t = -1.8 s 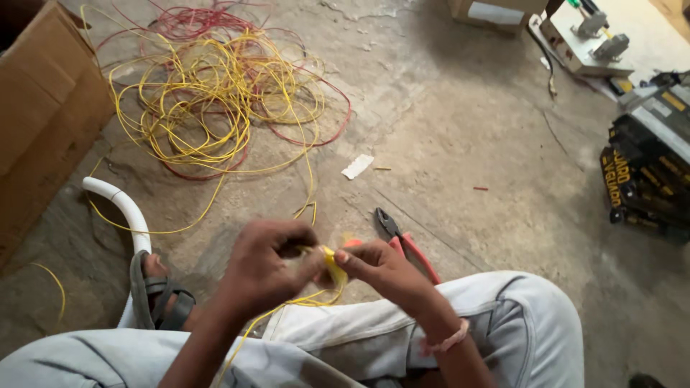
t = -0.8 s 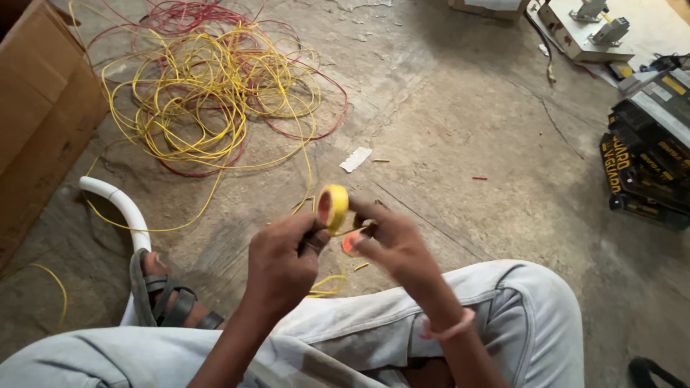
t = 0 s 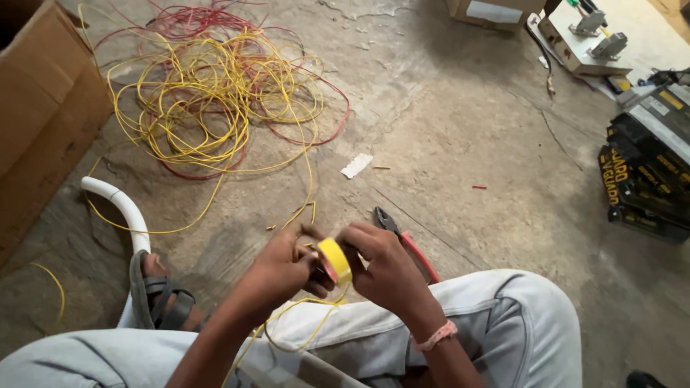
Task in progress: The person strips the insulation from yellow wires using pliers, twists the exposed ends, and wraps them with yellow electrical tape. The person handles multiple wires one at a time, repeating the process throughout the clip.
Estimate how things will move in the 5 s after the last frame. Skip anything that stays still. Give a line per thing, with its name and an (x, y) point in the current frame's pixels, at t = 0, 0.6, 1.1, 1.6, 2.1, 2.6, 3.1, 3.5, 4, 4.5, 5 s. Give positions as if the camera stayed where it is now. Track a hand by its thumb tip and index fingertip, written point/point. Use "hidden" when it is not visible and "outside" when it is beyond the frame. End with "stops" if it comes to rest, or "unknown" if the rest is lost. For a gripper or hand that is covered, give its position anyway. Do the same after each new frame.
yellow electrical tape roll: (333, 261) (311, 231) (335, 276) (318, 218) (306, 227) (340, 272) (306, 256) (303, 243) (303, 246) (314, 232) (338, 264)
spliced yellow wire: (313, 248) (330, 254) (326, 254) (335, 239) (327, 245) (342, 240) (332, 241) (332, 243) (329, 256) (330, 242) (334, 239)
left hand: (321, 259)/(323, 244) (331, 230)/(329, 256) (326, 246)/(319, 250) (280, 205)/(322, 222) (324, 226)/(318, 244) (336, 232)/(334, 240) (307, 222)/(311, 216) (319, 238)/(303, 219) (309, 241)/(314, 200) (302, 219)/(302, 217) (323, 228)/(329, 263)
right hand: (352, 260)/(342, 250) (341, 256)/(331, 256) (339, 255)/(346, 250) (342, 245)/(342, 239) (341, 250)/(344, 249) (350, 244)/(349, 232) (335, 246)/(332, 238) (337, 250)/(335, 248) (342, 262)/(330, 250) (346, 243)/(339, 236) (344, 242)/(339, 232)

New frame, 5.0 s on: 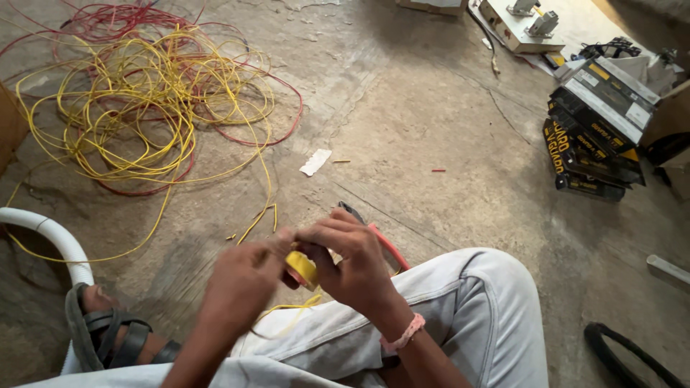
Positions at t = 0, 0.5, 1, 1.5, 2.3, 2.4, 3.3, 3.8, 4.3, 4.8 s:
yellow electrical tape roll: (301, 269) (300, 245) (295, 257) (259, 228) (264, 291) (258, 287) (247, 238) (261, 253) (257, 239) (274, 256)
spliced yellow wire: (293, 244) (274, 255) (269, 259) (274, 256) (266, 261) (266, 255) (271, 265) (273, 268) (282, 241) (290, 269)
left hand: (281, 233)/(292, 269) (265, 226)/(292, 252) (320, 284)/(289, 245) (266, 226)/(270, 253) (261, 252)/(254, 244) (254, 241)/(259, 246) (247, 220)/(257, 250) (265, 235)/(267, 260) (243, 222)/(267, 238) (292, 281)/(290, 262)
right hand: (304, 247)/(297, 238) (314, 257)/(300, 238) (290, 271)/(282, 264) (280, 266)/(276, 270) (287, 267)/(278, 263) (287, 261)/(280, 257) (293, 275)/(281, 268) (294, 275)/(276, 269) (302, 248)/(293, 241) (309, 279)/(301, 276)

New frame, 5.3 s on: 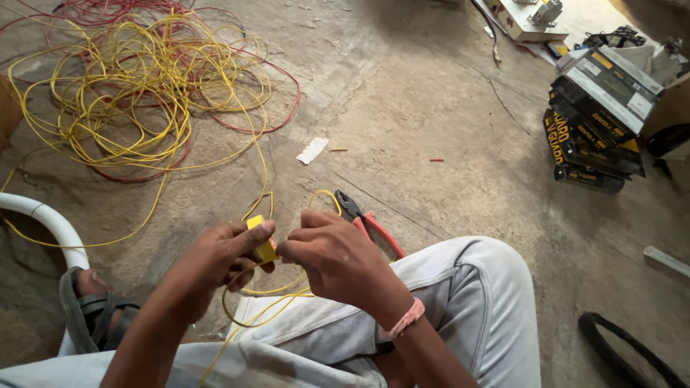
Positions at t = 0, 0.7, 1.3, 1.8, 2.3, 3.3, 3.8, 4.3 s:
yellow electrical tape roll: (261, 240) (282, 272) (261, 221) (255, 228) (278, 259) (273, 221) (278, 223) (296, 203)
spliced yellow wire: (276, 257) (278, 245) (272, 243) (268, 251) (278, 240) (288, 201) (287, 203) (291, 229)
left hand: (267, 226)/(268, 258) (272, 233)/(277, 250) (242, 197)/(258, 232) (246, 201)/(253, 230) (276, 215)/(269, 235) (254, 214)/(273, 229) (250, 217)/(259, 223) (278, 242)/(279, 239)
right hand: (298, 262)/(290, 262) (297, 254)/(281, 239) (297, 243)/(282, 236) (291, 253)/(278, 246) (296, 247)/(282, 239) (290, 254)/(282, 217) (276, 239)/(269, 226) (302, 237)/(296, 199)

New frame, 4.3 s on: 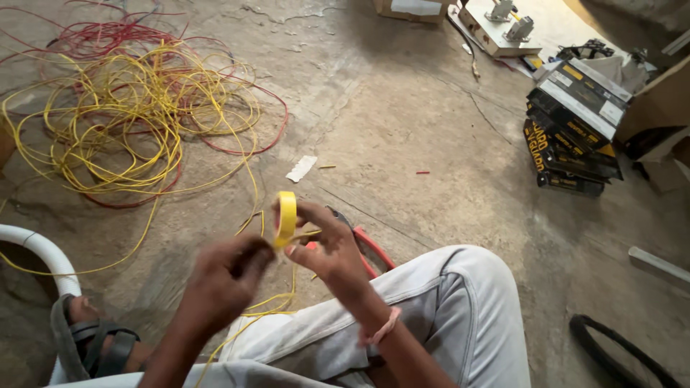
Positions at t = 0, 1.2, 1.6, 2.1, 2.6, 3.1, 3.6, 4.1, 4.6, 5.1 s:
yellow electrical tape roll: (285, 219) (265, 247) (255, 262) (255, 256) (256, 257) (258, 255) (260, 257) (260, 271) (266, 264) (252, 240)
spliced yellow wire: (280, 245) (260, 240) (247, 242) (248, 257) (255, 239) (253, 241) (248, 241) (256, 259) (258, 249) (258, 235)
left hand: (268, 259)/(268, 256) (241, 250)/(241, 251) (231, 247)/(231, 246) (230, 260)/(231, 251) (234, 245)/(229, 244) (238, 249)/(234, 250) (228, 247)/(223, 246) (245, 267)/(238, 263) (240, 259)/(246, 249) (243, 244)/(236, 236)
right hand: (290, 253)/(284, 215) (266, 250)/(283, 243) (260, 255)/(256, 263) (245, 283)/(248, 263) (247, 275)/(278, 246) (251, 266)/(262, 251) (256, 262)/(252, 263) (269, 255)/(263, 272) (271, 256)/(274, 262) (261, 253)/(263, 247)

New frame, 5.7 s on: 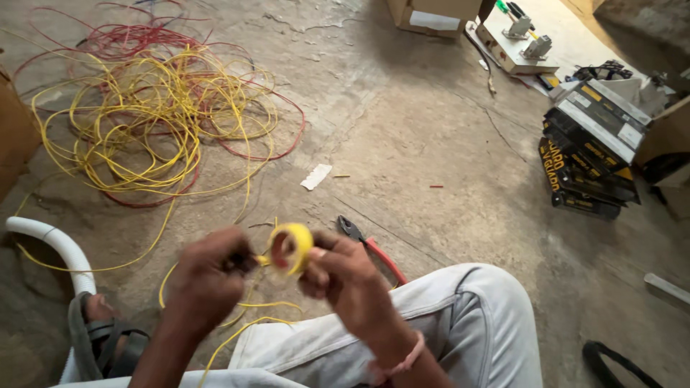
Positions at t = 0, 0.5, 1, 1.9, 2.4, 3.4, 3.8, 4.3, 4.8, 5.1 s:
yellow electrical tape roll: (290, 248) (276, 256) (275, 245) (313, 266) (297, 268) (286, 260) (305, 262) (278, 295) (277, 263) (297, 267)
spliced yellow wire: (262, 260) (276, 258) (278, 240) (285, 260) (285, 266) (275, 241) (274, 311) (278, 266) (282, 242) (273, 258)
left hand: (245, 264)/(248, 259) (254, 257)/(253, 250) (259, 238)/(254, 243) (279, 270)/(265, 265) (299, 279)/(278, 267) (262, 240)/(259, 251) (269, 252)/(254, 255) (262, 270)/(267, 255) (262, 251)/(258, 246) (267, 251)/(265, 247)
right hand: (315, 244)/(293, 242) (280, 281)/(277, 286) (271, 274)/(294, 257) (299, 258)/(298, 266) (296, 294)/(298, 283) (282, 261)/(286, 270) (314, 273)/(299, 261) (290, 264)/(283, 276) (285, 264)/(282, 277) (317, 242)/(307, 268)

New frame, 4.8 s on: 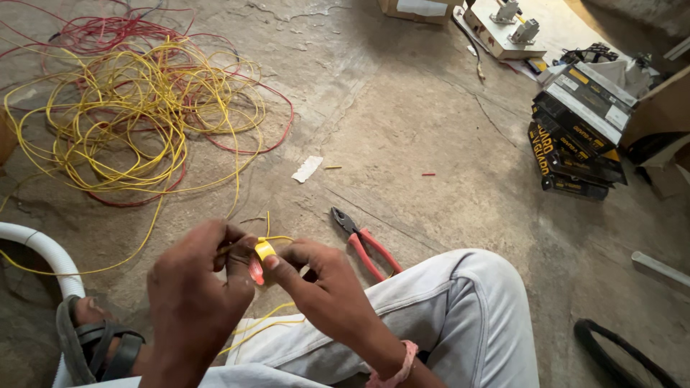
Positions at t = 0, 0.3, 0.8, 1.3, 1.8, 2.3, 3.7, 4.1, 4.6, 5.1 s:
yellow electrical tape roll: (263, 261) (284, 264) (268, 264) (272, 271) (295, 263) (297, 262) (274, 298) (264, 253) (241, 241) (269, 293)
spliced yellow wire: (267, 239) (259, 257) (259, 254) (264, 246) (271, 257) (270, 249) (270, 269) (289, 252) (278, 257) (270, 271)
left hand: (246, 250)/(242, 245) (253, 250)/(251, 245) (269, 260)/(254, 253) (257, 246)/(252, 266) (291, 309)/(288, 263) (317, 291)/(288, 230) (262, 242)/(256, 249) (288, 255)/(278, 248) (269, 239)/(269, 261) (273, 258)/(253, 247)
right hand: (271, 262)/(269, 276) (303, 237)/(295, 265) (274, 247)/(265, 268) (280, 245)/(273, 254) (298, 234)/(295, 248) (302, 229)/(294, 237) (290, 272)/(295, 268) (300, 255)/(301, 248) (280, 259)/(287, 272) (279, 271)/(278, 267)

